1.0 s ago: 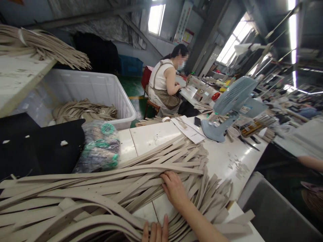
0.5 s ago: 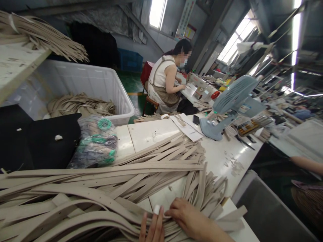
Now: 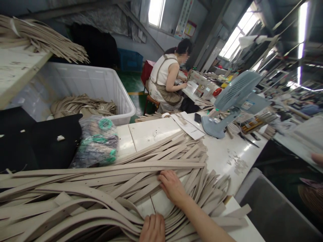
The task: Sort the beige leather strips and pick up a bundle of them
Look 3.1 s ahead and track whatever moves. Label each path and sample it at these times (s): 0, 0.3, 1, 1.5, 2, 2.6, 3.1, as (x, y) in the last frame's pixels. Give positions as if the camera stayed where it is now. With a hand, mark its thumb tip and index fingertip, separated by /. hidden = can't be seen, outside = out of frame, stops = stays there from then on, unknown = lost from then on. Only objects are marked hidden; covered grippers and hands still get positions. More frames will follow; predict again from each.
left hand: (157, 227)/(162, 217) (161, 226)/(164, 217) (158, 228)/(163, 217) (161, 227)/(164, 216) (161, 227)/(166, 214) (163, 227)/(165, 216) (165, 227)/(163, 217)
right hand: (161, 183)/(157, 180) (173, 207)/(174, 211) (162, 176)/(161, 176) (168, 185)/(166, 185) (167, 188)/(164, 185) (171, 197)/(169, 198) (164, 189)/(160, 185)

